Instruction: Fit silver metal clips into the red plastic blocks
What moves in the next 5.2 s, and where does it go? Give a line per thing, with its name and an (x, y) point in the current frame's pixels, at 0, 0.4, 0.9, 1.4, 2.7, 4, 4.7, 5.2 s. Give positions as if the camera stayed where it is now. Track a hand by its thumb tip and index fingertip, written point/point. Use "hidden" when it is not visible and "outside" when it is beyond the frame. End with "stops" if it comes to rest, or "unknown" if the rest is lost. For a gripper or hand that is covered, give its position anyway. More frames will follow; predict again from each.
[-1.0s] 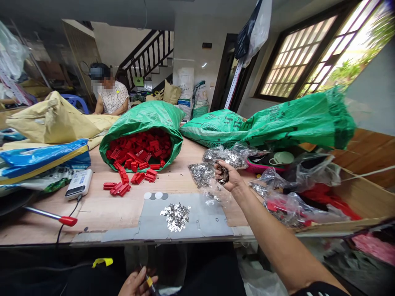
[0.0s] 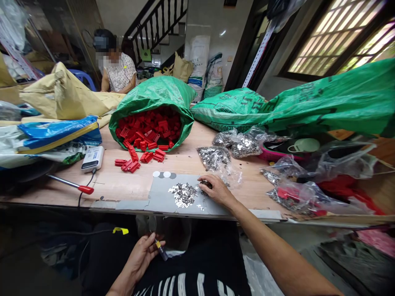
handful of silver metal clips: (206, 185) (211, 192) (213, 191) (210, 192) (208, 192) stops
right hand: (201, 184)/(198, 181) (210, 184)/(204, 179) (216, 184)/(208, 178) (210, 193)/(207, 193) (203, 184)/(200, 186) (207, 196)/(204, 196) (211, 198)/(208, 197) (209, 201)/(208, 202)

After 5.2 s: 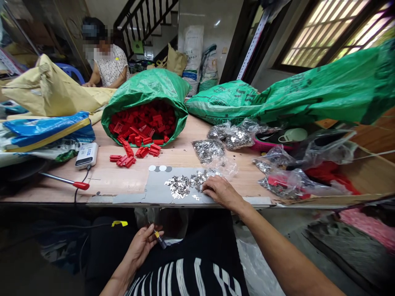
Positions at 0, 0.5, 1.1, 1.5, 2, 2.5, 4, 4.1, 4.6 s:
right hand: (204, 190)/(204, 191) (202, 188)/(199, 186) (200, 189)/(198, 189) (218, 180)/(212, 180) (210, 187)/(204, 186) (216, 181)/(210, 178) (218, 179)/(214, 179) (218, 178)/(213, 177) (212, 177)/(210, 176)

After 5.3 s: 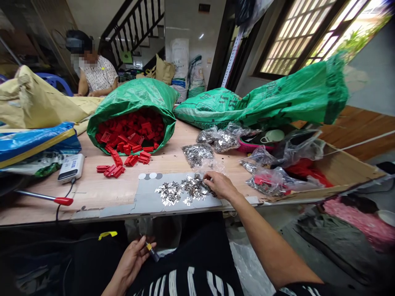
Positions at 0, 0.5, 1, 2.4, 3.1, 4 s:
right hand: (206, 181)/(204, 180) (207, 190)/(203, 188) (206, 193)/(202, 191) (196, 192)/(191, 193) (197, 190)/(195, 192) (194, 193)/(193, 195)

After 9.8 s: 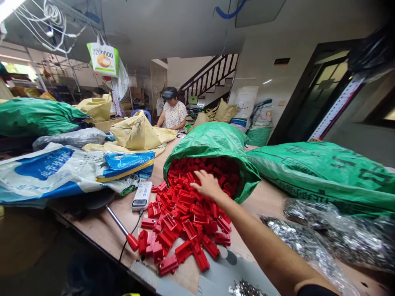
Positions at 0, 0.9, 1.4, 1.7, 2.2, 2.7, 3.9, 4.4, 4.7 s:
heap of red plastic blocks: (184, 214) (186, 210) (184, 213) (182, 214) (180, 225) (183, 229) (189, 220) (189, 219) (187, 223)
right hand: (193, 183)/(197, 170) (200, 179)/(205, 176) (198, 191)/(197, 186) (198, 197)/(193, 191) (199, 210)/(192, 204) (203, 226)/(197, 215) unknown

